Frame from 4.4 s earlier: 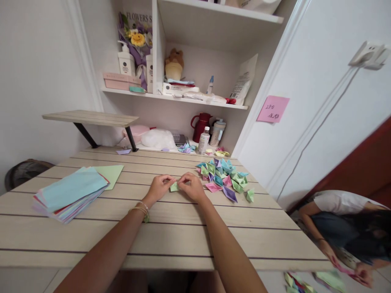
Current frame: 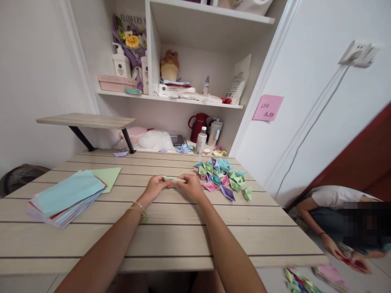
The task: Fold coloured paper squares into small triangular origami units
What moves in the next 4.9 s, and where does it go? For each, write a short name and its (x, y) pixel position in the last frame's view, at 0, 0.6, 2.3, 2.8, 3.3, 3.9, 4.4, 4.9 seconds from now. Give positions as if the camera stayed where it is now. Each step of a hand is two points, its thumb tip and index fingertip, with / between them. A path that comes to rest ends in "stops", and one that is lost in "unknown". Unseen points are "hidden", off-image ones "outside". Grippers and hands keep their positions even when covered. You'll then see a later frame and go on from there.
light blue paper square: (69, 191) (69, 191) (69, 191) (76, 192) (140, 156) (173, 170) (179, 172) (176, 171)
left hand: (174, 182)/(171, 183) (168, 174)/(169, 174) (165, 178)/(164, 174) (162, 174)/(160, 183) unknown
right hand: (176, 182)/(176, 183) (182, 180)/(177, 176) (99, 198)/(96, 200) (105, 191)/(102, 190) (158, 159)/(159, 157) (185, 186)/(187, 168) (188, 176)/(186, 176) (189, 175)/(194, 165)

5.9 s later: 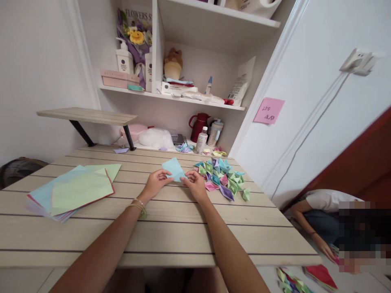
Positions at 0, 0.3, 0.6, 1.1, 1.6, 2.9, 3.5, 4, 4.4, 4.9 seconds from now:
light blue paper square: (174, 169) (178, 170) (177, 173) (175, 172) (174, 171) (178, 178) (177, 187) (178, 183) (181, 183) (174, 180)

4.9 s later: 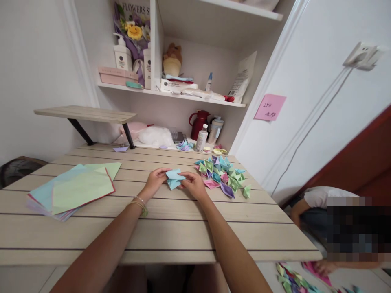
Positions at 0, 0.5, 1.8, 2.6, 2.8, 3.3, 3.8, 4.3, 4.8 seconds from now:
left hand: (171, 176)/(172, 172) (170, 176)/(170, 170) (175, 180)/(173, 176) (175, 178)/(174, 176) (176, 180)/(175, 174) (173, 179)/(171, 171) (176, 180)/(176, 174) (177, 180)/(179, 175) (173, 179)/(178, 172)

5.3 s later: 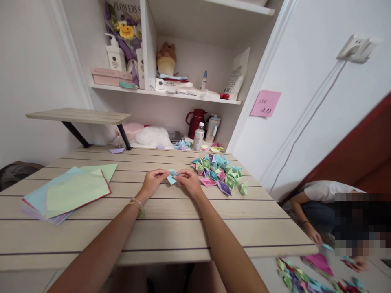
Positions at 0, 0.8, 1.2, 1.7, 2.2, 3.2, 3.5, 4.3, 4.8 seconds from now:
light blue paper square: (172, 177) (172, 177) (172, 175) (172, 175) (174, 178) (171, 185) (171, 184) (167, 177) (171, 176)
left hand: (170, 174)/(170, 175) (169, 175)/(169, 173) (172, 179)/(171, 173) (171, 176)/(171, 175) (173, 179)/(174, 174) (173, 182)/(171, 172) (172, 180)/(172, 180) (164, 171)/(162, 170) (172, 177)/(170, 176)
right hand: (176, 178)/(177, 176) (178, 174)/(179, 173) (175, 180)/(175, 173) (177, 179)/(173, 177) (179, 178)/(175, 174) (175, 181)/(173, 180) (176, 181)/(174, 181) (167, 182)/(171, 179) (174, 179)/(177, 175)

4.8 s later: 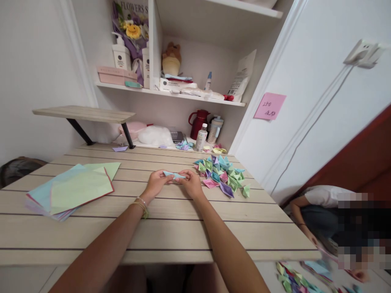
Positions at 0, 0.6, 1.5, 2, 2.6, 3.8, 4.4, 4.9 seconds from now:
light green paper square: (81, 187) (81, 187) (81, 187) (81, 187) (76, 186) (180, 175) (173, 178) (172, 179)
red paper square: hidden hidden hidden hidden (68, 204) (177, 184) (167, 186) (168, 186)
left hand: (175, 177)/(173, 176) (166, 168)/(172, 169) (167, 171)/(167, 171) unknown
right hand: (177, 179)/(180, 175) (183, 178)/(181, 178) (234, 186)/(232, 183) unknown

